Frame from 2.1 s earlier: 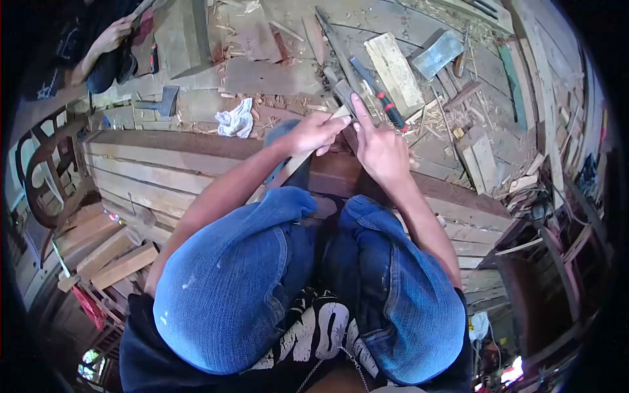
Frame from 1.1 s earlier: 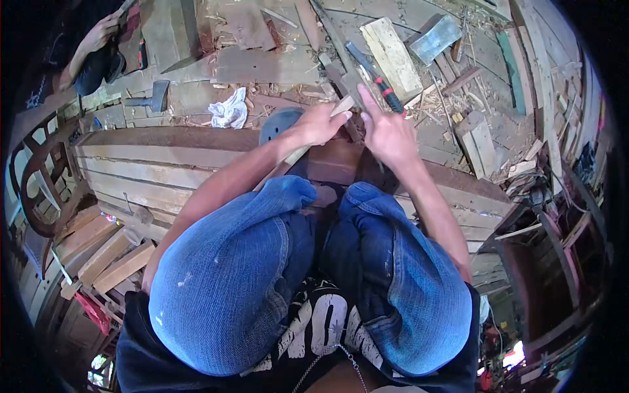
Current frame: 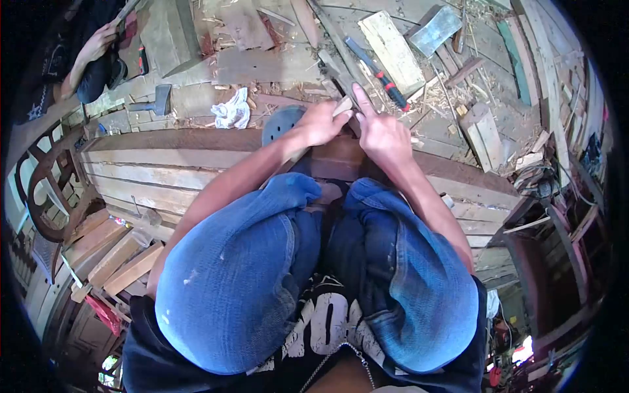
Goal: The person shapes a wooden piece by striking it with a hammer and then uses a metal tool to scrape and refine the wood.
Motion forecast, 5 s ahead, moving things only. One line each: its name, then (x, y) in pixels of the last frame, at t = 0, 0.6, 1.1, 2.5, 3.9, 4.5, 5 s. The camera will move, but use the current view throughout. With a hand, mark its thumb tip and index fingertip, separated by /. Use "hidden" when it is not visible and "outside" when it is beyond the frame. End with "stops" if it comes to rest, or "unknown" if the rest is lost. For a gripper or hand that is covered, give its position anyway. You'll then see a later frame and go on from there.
flat file wrapped in gray sandpaper: (353, 96) (354, 88) (359, 83) (372, 82) (385, 87) (382, 92) (355, 91)
left hand: (350, 113)/(345, 108) (352, 112)/(344, 111) (351, 113)/(346, 108) (353, 114)/(346, 115) (349, 110)/(333, 126) (344, 102)/(343, 99) (350, 107)/(341, 99)
right hand: (363, 113)/(360, 82) (364, 106)/(363, 77) (364, 103)/(360, 73) (375, 100)/(374, 72) (384, 102)/(390, 73) (380, 109)/(390, 77) (371, 112)/(370, 80)

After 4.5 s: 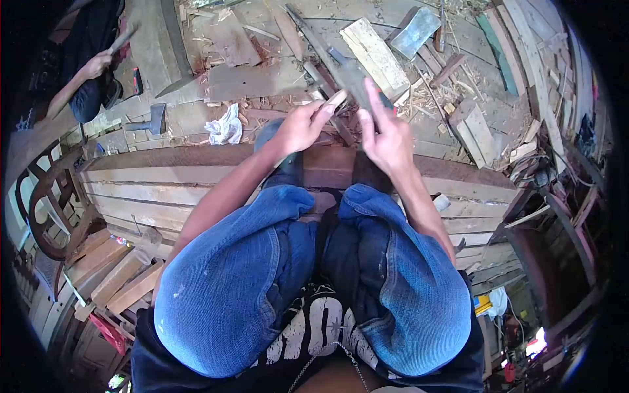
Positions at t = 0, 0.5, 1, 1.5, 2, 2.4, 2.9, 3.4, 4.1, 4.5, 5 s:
light tapered wooden stick: (329, 105) (326, 111) (325, 114) (333, 108) (331, 108) (330, 105) (326, 105) (317, 108) (321, 100) (327, 99) (346, 102)
flat file wrapped in gray sandpaper: (363, 95) (339, 98) (335, 101) (356, 91) (352, 91) (354, 83) (348, 88) (328, 99) (355, 84) (394, 74) (428, 89)
left hand: (329, 110)/(329, 107) (336, 114)/(327, 107) (334, 116)/(329, 105) (336, 117)/(330, 110) (336, 117)/(328, 108) (337, 113)/(330, 104) (334, 112)/(327, 104) (329, 110)/(322, 103) (330, 106)/(326, 101) (332, 113)/(327, 102) (345, 124)/(340, 89)
right hand: (363, 112)/(369, 80) (356, 117)/(352, 86) (349, 122)/(344, 92) (357, 113)/(356, 85) (353, 114)/(353, 85) (358, 103)/(360, 76) (353, 111)/(353, 81) (342, 122)/(335, 91) (362, 105)/(364, 76) (367, 78)/(371, 68) (382, 87)/(376, 78)

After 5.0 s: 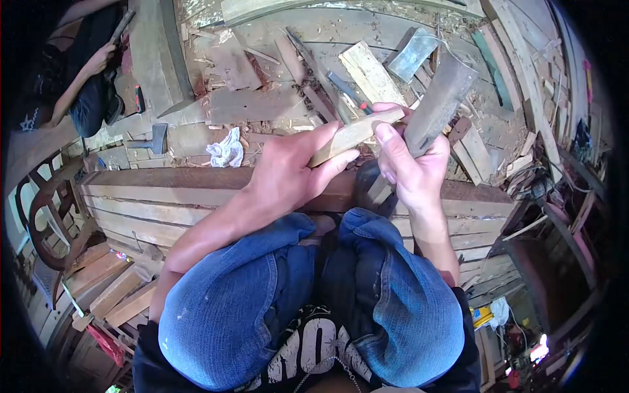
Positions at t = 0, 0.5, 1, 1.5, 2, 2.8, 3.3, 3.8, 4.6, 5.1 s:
light tapered wooden stick: (346, 138) (358, 139) (356, 168) (350, 187) (347, 169) (351, 165) (339, 158) (344, 155) (347, 163) (339, 165)
flat file wrapped in gray sandpaper: (425, 126) (419, 130) (429, 149) (410, 170) (424, 151) (399, 146) (394, 151) (406, 147) (404, 162) (401, 173)
left hand: (345, 158)/(341, 125) (364, 158)/(365, 123) (365, 185)/(364, 157) (376, 208)/(370, 186) (363, 192)/(365, 172) (368, 182)/(366, 162) (360, 173)/(365, 145) (356, 173)/(359, 152) (359, 176)/(358, 162) (362, 181)/(362, 160)
right hand: (381, 126)/(376, 115) (375, 148)/(379, 116) (429, 184)/(433, 116) (428, 205)/(426, 131) (434, 184)/(433, 116) (414, 175)/(409, 113) (408, 188)/(409, 119) (415, 177)/(424, 113) (418, 192)/(433, 126) (409, 207)/(423, 143)

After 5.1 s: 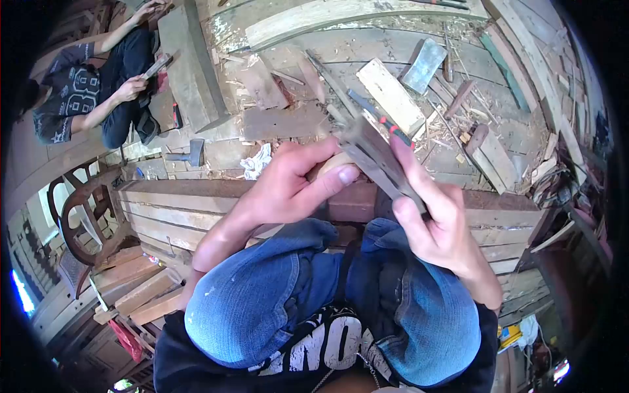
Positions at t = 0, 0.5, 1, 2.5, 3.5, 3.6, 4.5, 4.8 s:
light tapered wooden stick: (334, 163) (354, 171) (348, 161) (342, 193) (349, 192) (346, 191) (334, 179) (344, 180)
flat file wrapped in gray sandpaper: (381, 165) (389, 147) (393, 157) (405, 144) (390, 168) (374, 173) (378, 177) (365, 162)
left hand: (353, 176)/(356, 160) (368, 184)/(375, 163) (372, 169)/(372, 160) (361, 227)/(331, 218) (361, 217)/(352, 228) (359, 214)/(355, 223) (353, 195)/(339, 207) (360, 203)/(349, 214)
right hand: (395, 196)/(396, 137) (408, 181)/(407, 114) (408, 186)/(408, 129) (424, 195)/(430, 103) (407, 205)/(413, 133) (401, 207)/(394, 149) (399, 209)/(391, 146) (403, 198)/(394, 132)

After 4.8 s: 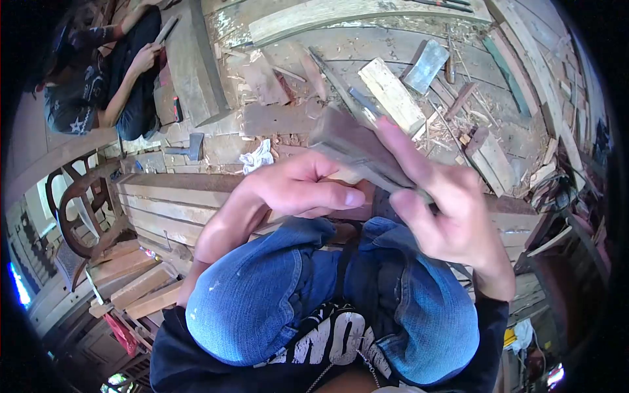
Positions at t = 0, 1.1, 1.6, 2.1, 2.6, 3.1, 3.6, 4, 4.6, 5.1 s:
light tapered wooden stick: (344, 176) (330, 186) (328, 191) (336, 188) (334, 185) (335, 185) (335, 185) (339, 180) (344, 164) (349, 153)
flat file wrapped in gray sandpaper: (366, 157) (472, 152) (389, 128) (374, 116) (387, 113) (387, 109) (392, 109) (392, 105) (390, 136) (368, 127)
left hand: (360, 199)/(348, 210) (333, 221)/(303, 218) (336, 217)/(319, 217) (340, 213)/(321, 214) (341, 212)/(318, 213) (340, 212)/(323, 214) (341, 210)/(334, 217) (345, 209)/(339, 210) (347, 171)/(345, 170) (350, 167)/(344, 156)
right hand: (402, 194)/(395, 129) (414, 196)/(429, 128) (352, 187)/(351, 162) (360, 179)/(344, 172) (362, 158)/(347, 160) (357, 165)/(349, 169) (360, 172)/(351, 173) (361, 166)/(355, 165) (429, 142)/(374, 107) (395, 146)/(375, 99)

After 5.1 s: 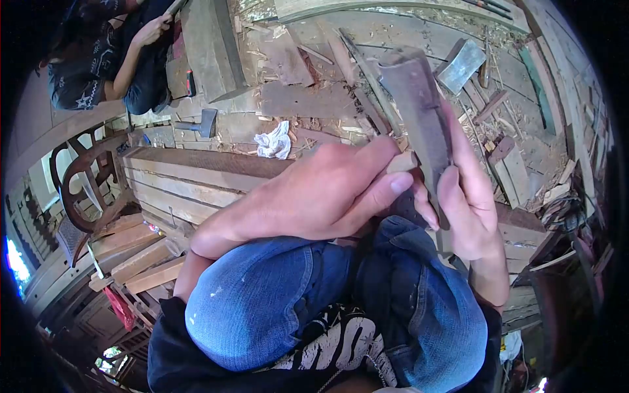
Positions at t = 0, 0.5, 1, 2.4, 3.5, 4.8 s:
flat file wrapped in gray sandpaper: (427, 138) (413, 141) (421, 144) (418, 151) (413, 167) (409, 142)
left hand: (401, 182)/(391, 165) (403, 173)/(386, 152) (409, 177)/(386, 164) (406, 170)/(388, 156) (396, 164)/(395, 153) (407, 193)/(385, 186)
right hand: (459, 170)/(434, 105) (437, 185)/(429, 116) (441, 193)/(440, 126) (432, 198)/(438, 132) (429, 208)/(434, 140) (426, 197)/(431, 134)

